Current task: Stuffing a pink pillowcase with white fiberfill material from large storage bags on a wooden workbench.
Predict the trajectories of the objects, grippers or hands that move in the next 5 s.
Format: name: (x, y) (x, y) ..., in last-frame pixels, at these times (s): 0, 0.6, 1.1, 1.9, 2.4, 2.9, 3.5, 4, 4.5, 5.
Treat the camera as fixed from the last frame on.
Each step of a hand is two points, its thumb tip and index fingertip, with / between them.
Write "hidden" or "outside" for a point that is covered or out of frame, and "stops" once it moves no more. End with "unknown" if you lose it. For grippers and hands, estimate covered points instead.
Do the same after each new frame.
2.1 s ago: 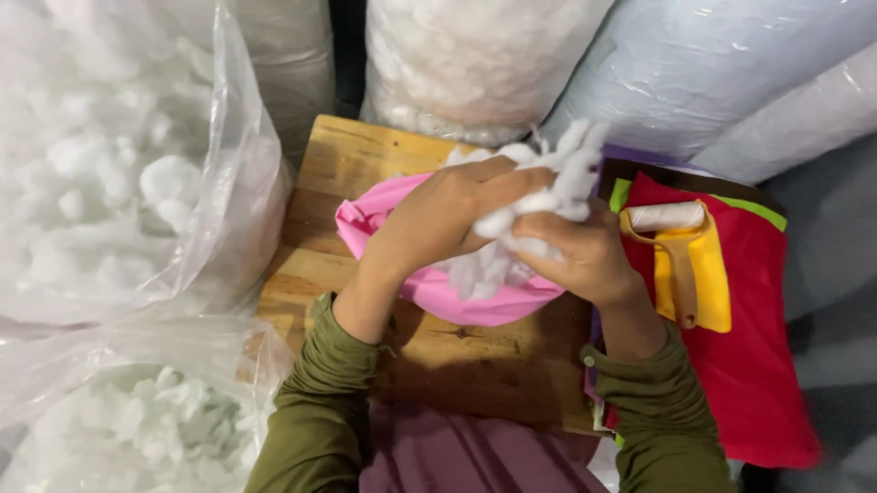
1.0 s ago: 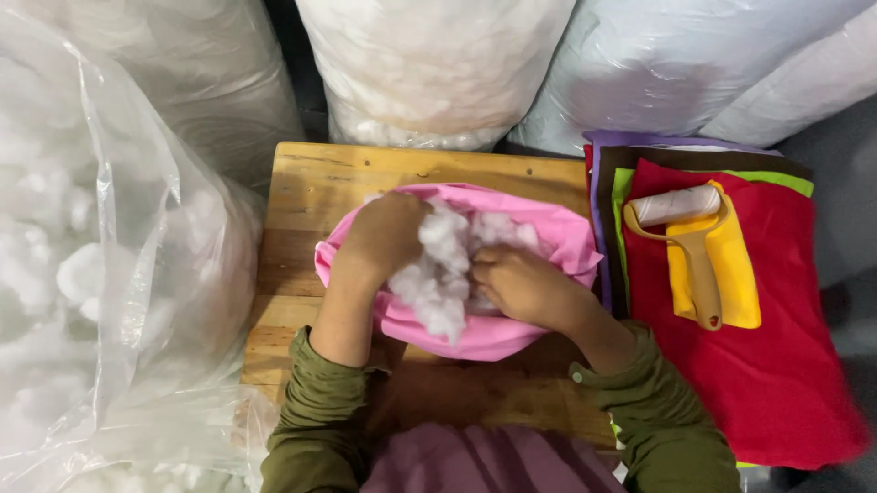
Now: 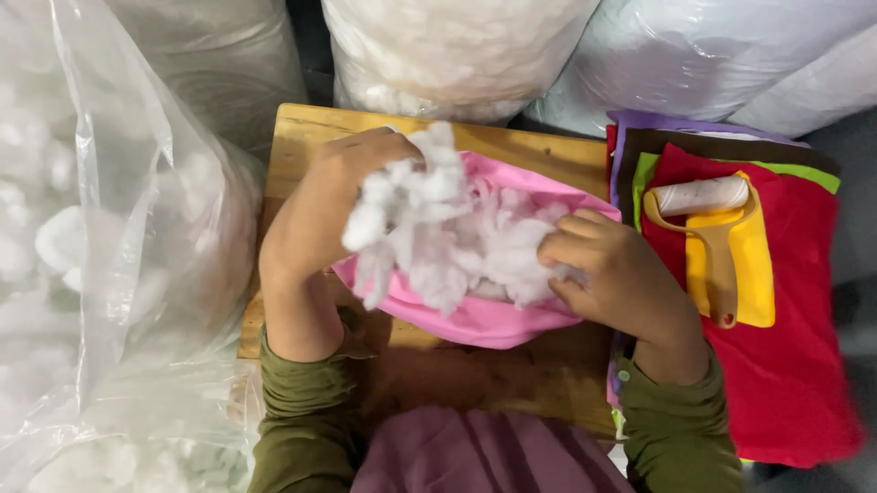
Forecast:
handful of white fiberfill: (432, 226) (494, 233) (467, 253) (488, 230) (523, 242) (463, 249) (459, 257) (475, 247) (502, 238) (455, 228)
left hand: (425, 204)/(429, 177) (501, 228)/(511, 161) (460, 214)/(452, 190) (484, 183)/(481, 145) (530, 289)/(536, 177) (449, 234)/(465, 195) (438, 253)/(457, 231) (497, 191)/(502, 171) (485, 144)/(500, 184) (463, 126)/(469, 152)
right hand: (541, 267)/(541, 259) (521, 254)/(569, 193) (520, 271)/(534, 244) (498, 282)/(538, 208) (548, 224)/(568, 193) (528, 252)/(519, 218) (496, 275)/(489, 263) (544, 262)/(536, 221) (531, 249)/(545, 241) (509, 261)/(491, 218)

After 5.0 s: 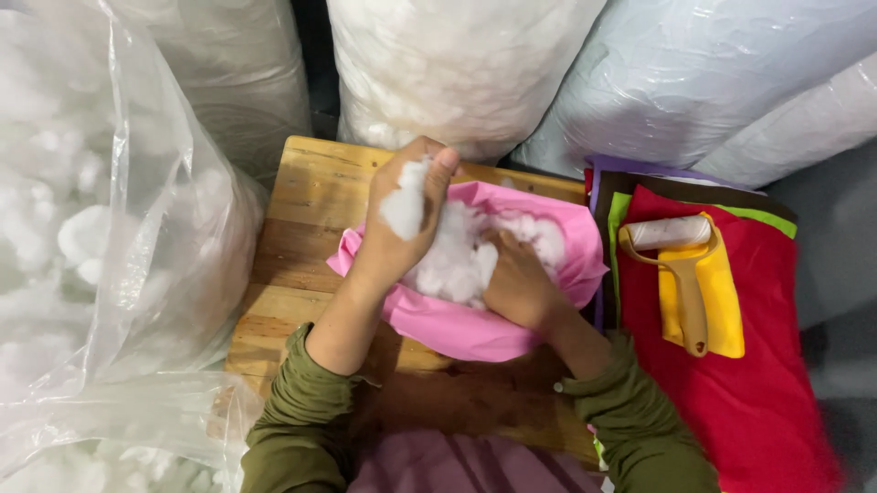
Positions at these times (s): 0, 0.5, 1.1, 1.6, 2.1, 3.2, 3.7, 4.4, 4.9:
handful of white fiberfill: (441, 244) (461, 241) (481, 250) (503, 264) (485, 256) hidden hidden hidden hidden
left hand: (449, 147)/(454, 171) (461, 163)/(462, 170) (476, 170)/(470, 189) (487, 312)/(504, 220) (436, 273)/(453, 182) (457, 272)/(468, 247) (417, 289)/(419, 278) (413, 293)/(430, 272) (364, 248)/(374, 236)
right hand: (492, 281)/(476, 241) (470, 282)/(459, 278) (517, 245)/(507, 232) (493, 302)/(491, 252) (513, 298)/(513, 233) (513, 282)/(507, 266) (470, 288)/(458, 268) (504, 289)/(491, 266) (574, 258)/(573, 259)

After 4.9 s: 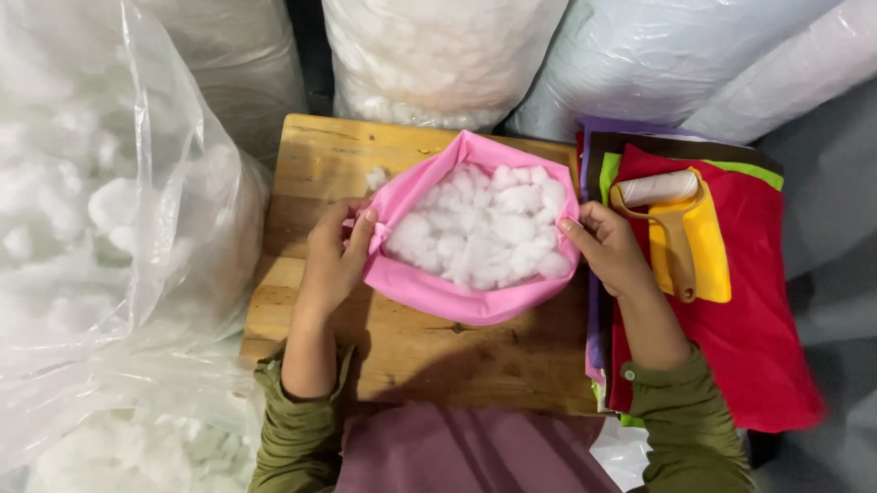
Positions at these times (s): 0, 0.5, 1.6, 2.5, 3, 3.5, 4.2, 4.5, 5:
pink pillowcase: (473, 230) (472, 230) (479, 239) (465, 251) (465, 251) (472, 247) (482, 233) (467, 235) (467, 235)
left hand: (365, 214)/(374, 204) (345, 197)/(345, 199) (452, 272)/(444, 210) (432, 258)/(404, 244) (422, 267)/(420, 218) (361, 231)/(330, 194) (359, 229)/(375, 157) (357, 276)/(334, 237) outside
right hand: (566, 219)/(566, 220) (610, 224)/(601, 221) (637, 228)/(632, 215) (535, 304)/(526, 282) (490, 315)/(463, 288) (601, 228)/(604, 199) (596, 235)/(589, 188) (549, 261)/(551, 224) (251, 466)/(231, 452)

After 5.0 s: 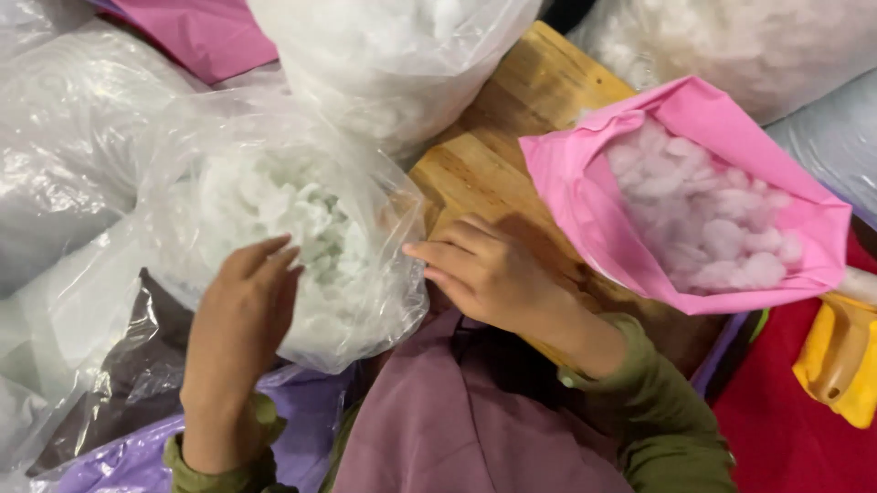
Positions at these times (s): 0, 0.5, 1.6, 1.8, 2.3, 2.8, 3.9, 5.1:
handful of white fiberfill: hidden hidden (655, 249) (809, 229) (758, 217) (737, 225) (737, 233) (705, 226)
left hand: (306, 274)/(308, 253) (240, 213)/(225, 162) (648, 287)/(706, 166) (757, 233)/outside (700, 167)/(790, 140) (684, 201)/(804, 175) (668, 233)/(774, 181) (648, 218)/(662, 223)
right hand: (418, 269)/(407, 248) (295, 236)/(289, 225) (627, 270)/(655, 204) (797, 248)/(841, 203) (740, 251)/(780, 210) (734, 222)/(756, 208) (734, 271)/(768, 218) (735, 242)/(733, 235)

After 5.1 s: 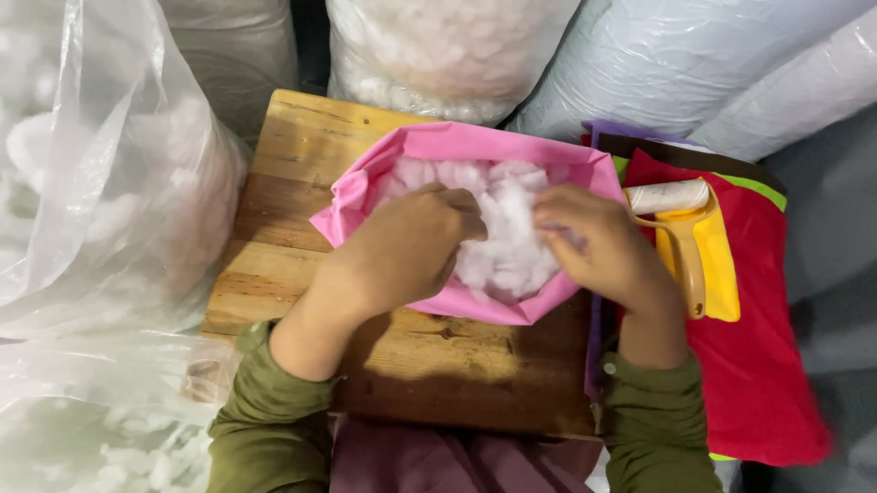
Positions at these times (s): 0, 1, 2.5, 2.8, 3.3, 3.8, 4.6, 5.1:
handful of white fiberfill: (507, 230) (490, 220) hidden hidden hidden hidden hidden hidden
handful of white fiberfill: hidden hidden hidden hidden hidden (75, 488) (152, 373) (80, 423)
left hand: (453, 249)/(470, 245) (448, 244)/(448, 227) outside outside outside/(86, 421) outside outside outside
right hand: (540, 232)/(534, 227) (515, 258)/(505, 227) (118, 413)/(67, 394) (63, 472)/(8, 444) (184, 418)/(180, 415) (116, 480)/(67, 492) (169, 374)/(180, 346) (86, 413)/(88, 369)

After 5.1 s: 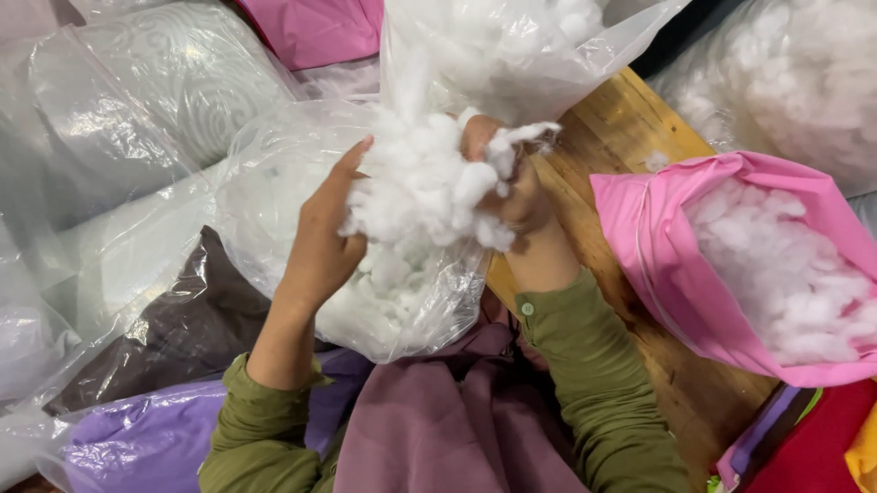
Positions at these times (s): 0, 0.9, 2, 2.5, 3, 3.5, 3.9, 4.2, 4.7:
pink pillowcase: (747, 264) (747, 264) (747, 264) (747, 264) (747, 264) (712, 244) (715, 243) (757, 270) (748, 265)
handful of white fiberfill: (432, 178) outside (875, 181) (854, 239) (726, 200) (715, 204) (721, 189) (764, 207) (749, 201)
left hand: (352, 234)/(367, 145) outside (865, 189)/(841, 194) (829, 255)/(801, 243) (696, 195)/(717, 180) (711, 203)/(720, 182) (699, 184)/(712, 166) (760, 213)/(753, 205) (736, 205)/(741, 192)
right hand: (430, 175)/(449, 150) outside outside outside (815, 273)/(837, 238) (688, 277)/(693, 253) (812, 310)/(854, 276) (868, 332)/outside (803, 293)/(807, 262)

